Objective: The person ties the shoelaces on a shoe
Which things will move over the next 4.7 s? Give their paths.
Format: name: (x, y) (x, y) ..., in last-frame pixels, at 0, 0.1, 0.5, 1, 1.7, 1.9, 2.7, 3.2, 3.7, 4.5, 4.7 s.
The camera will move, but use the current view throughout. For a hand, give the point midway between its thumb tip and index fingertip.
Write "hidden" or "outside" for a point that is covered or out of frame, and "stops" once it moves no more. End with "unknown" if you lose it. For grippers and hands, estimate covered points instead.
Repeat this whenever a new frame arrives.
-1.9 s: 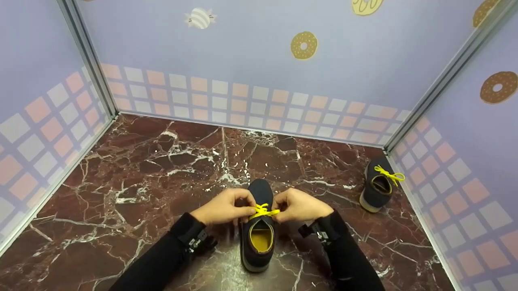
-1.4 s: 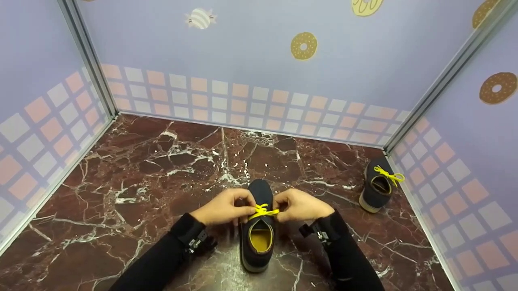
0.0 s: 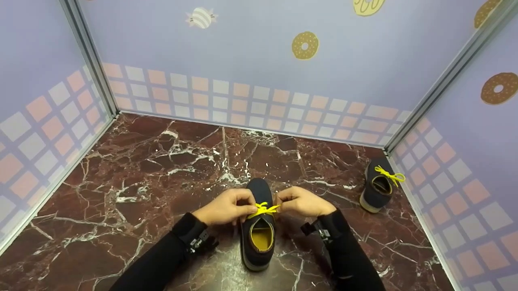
dark shoe with yellow laces: (259, 224) (259, 224) (258, 224) (258, 223) (258, 224) (258, 224) (258, 224) (258, 224) (258, 224) (263, 221) (269, 215)
left hand: (252, 208) (253, 208) (252, 207) (253, 210) (250, 209) (249, 209) (248, 198) (242, 224) (247, 228) (250, 225) (257, 220)
right hand: (278, 208) (277, 207) (277, 207) (271, 208) (275, 210) (276, 210) (271, 203) (278, 208) (270, 226) (276, 221) (282, 217)

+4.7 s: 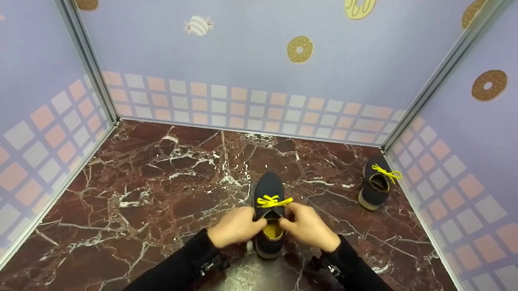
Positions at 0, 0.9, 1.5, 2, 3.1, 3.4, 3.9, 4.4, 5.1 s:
dark shoe with yellow laces: (270, 215) (303, 188) (321, 179) (334, 175) (344, 175) stops
left hand: (257, 220) (295, 189) (315, 183) (324, 180) (336, 183) (337, 184) (338, 186) (336, 187) (333, 188)
right hand: (282, 217) (312, 191) (331, 179) (340, 177) (353, 175) (353, 175) (354, 172) (351, 172) (349, 174)

